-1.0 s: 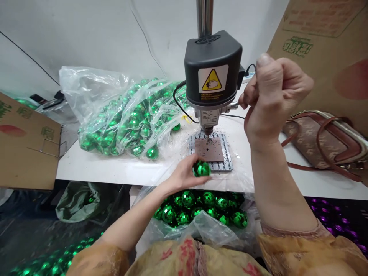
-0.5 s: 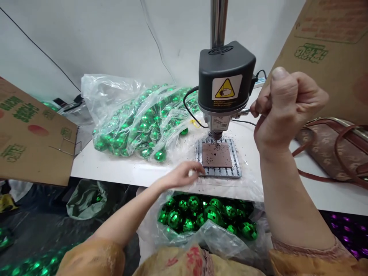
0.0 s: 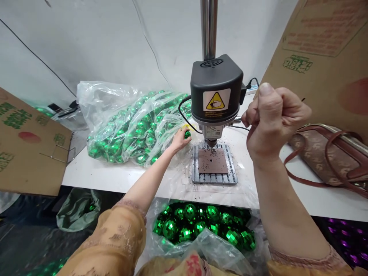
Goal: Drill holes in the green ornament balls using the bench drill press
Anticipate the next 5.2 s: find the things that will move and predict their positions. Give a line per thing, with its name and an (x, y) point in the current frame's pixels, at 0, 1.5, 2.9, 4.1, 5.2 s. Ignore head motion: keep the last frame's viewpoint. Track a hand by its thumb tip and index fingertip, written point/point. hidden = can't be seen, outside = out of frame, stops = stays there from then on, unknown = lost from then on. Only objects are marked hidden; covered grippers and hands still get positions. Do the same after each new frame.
green faceted ornament ball: (187, 133) (213, 158) (212, 158) (202, 210) (202, 210)
left hand: (190, 137)/(191, 132) (217, 164)/(211, 150) (217, 162)/(210, 150) (180, 137)/(182, 132) (210, 156)/(202, 147)
right hand: (265, 86)/(261, 120) (263, 106)/(266, 136) (260, 98)/(258, 127) (263, 85)/(261, 118) (270, 84)/(263, 120)

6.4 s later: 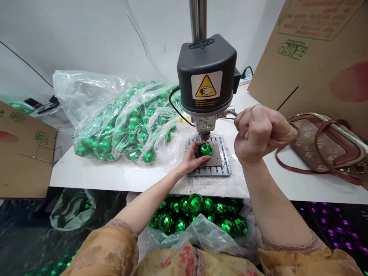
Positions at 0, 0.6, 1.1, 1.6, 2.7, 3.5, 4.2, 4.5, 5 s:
green faceted ornament ball: (206, 150) (206, 150) (204, 151) hidden (170, 206) stops
green faceted ornament ball: hidden hidden hidden hidden (194, 145) (194, 144) (204, 148) (206, 150) (207, 150)
left hand: (212, 156)/(204, 144) (211, 156)/(204, 144) (210, 156)/(202, 145) (181, 231)/(182, 210) (196, 147)/(197, 137) (188, 138)/(192, 138) (206, 154)/(202, 140) (207, 154)/(202, 144) (210, 156)/(204, 144)
right hand: (253, 112)/(259, 136) (243, 131)/(254, 149) (254, 55)/(259, 92) (260, 50)/(258, 96) (261, 46)/(258, 95) (262, 47)/(257, 97) (264, 50)/(259, 95) (260, 54)/(259, 97) (260, 69)/(258, 109)

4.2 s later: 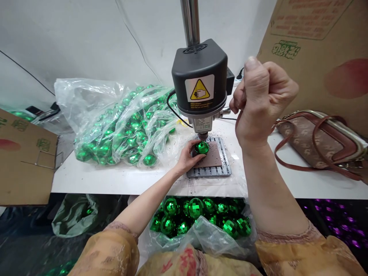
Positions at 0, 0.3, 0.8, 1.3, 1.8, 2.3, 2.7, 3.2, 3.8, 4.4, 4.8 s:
green faceted ornament ball: (202, 148) (204, 150) (205, 151) (206, 150) (206, 151) (206, 150) (201, 180) (191, 192) (179, 206) stops
green faceted ornament ball: hidden hidden hidden hidden hidden hidden hidden hidden (173, 123) (187, 147) (193, 149)
left hand: (206, 155)/(201, 141) (207, 155)/(201, 145) (210, 156)/(203, 145) (210, 157)/(203, 145) (210, 157)/(203, 145) (210, 156)/(203, 145) (206, 186)/(201, 173) (182, 203)/(188, 198) (177, 134)/(178, 129) (182, 138)/(186, 140) (194, 148)/(188, 142)
right hand: (252, 53)/(251, 95) (249, 57)/(251, 97) (250, 71)/(251, 108) (248, 109)/(254, 135) (241, 122)/(255, 142) (242, 122)/(251, 143) (248, 66)/(252, 100) (251, 74)/(251, 110) (251, 72)/(249, 113) stops

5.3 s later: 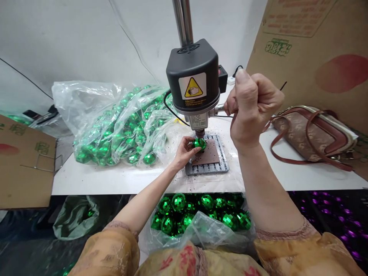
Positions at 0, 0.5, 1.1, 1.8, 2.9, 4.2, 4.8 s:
green faceted ornament ball: (200, 144) (202, 146) (203, 148) (203, 148) (190, 163) hidden hidden
left hand: (201, 147)/(193, 141) (204, 151)/(199, 140) (207, 154)/(200, 143) (207, 155)/(201, 144) (196, 169)/(188, 159) (171, 141)/(171, 137) (183, 135)/(188, 135)
right hand: (242, 71)/(240, 108) (241, 71)/(240, 108) (238, 88)/(246, 119) (236, 112)/(244, 134) (232, 51)/(240, 82) (224, 51)/(230, 77) (227, 44)/(233, 76)

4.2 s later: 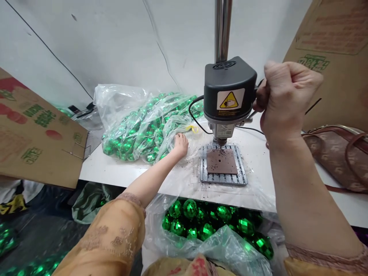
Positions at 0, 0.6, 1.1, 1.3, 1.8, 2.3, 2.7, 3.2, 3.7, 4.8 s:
green faceted ornament ball: hidden (207, 149) (207, 151) (207, 154) (215, 154) (220, 156) (220, 156) (221, 156) (221, 156) hidden
drill press lever with red knob: (254, 113) (255, 112) (256, 112) (256, 112) (256, 111) (257, 112) (255, 119) (256, 120) (255, 122) (256, 113)
left hand: (187, 144)/(188, 141) (203, 140)/(207, 141) (205, 144)/(208, 143) (214, 157)/(207, 146) (219, 161)/(214, 148) (226, 163)/(220, 149) (226, 163)/(220, 149) (227, 163)/(220, 149) (227, 163)/(220, 149) (220, 228)/(222, 208)
right hand: (264, 67)/(268, 91) (268, 61)/(271, 90) (270, 57)/(274, 88) (272, 57)/(275, 88) (271, 57)/(274, 88) (272, 51)/(274, 89) (279, 88)/(277, 120) (273, 116)/(278, 141) (267, 127)/(273, 148) (269, 55)/(279, 77)

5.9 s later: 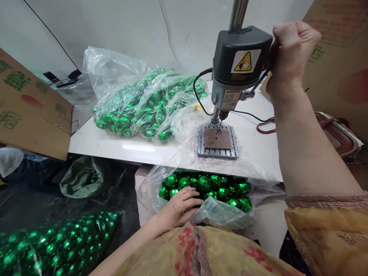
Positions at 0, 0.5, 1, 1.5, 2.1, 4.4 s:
left hand: (198, 210)/(204, 204) (194, 223)/(199, 210) (192, 243)/(185, 252) (207, 263)/(199, 267) (196, 268)/(196, 269) (208, 225)/(221, 239)
right hand: (273, 27)/(276, 41) (300, 32)/(294, 43) (194, 210)/(186, 193) (204, 175)/(203, 166) (194, 210)/(187, 205) (196, 195)/(188, 187)

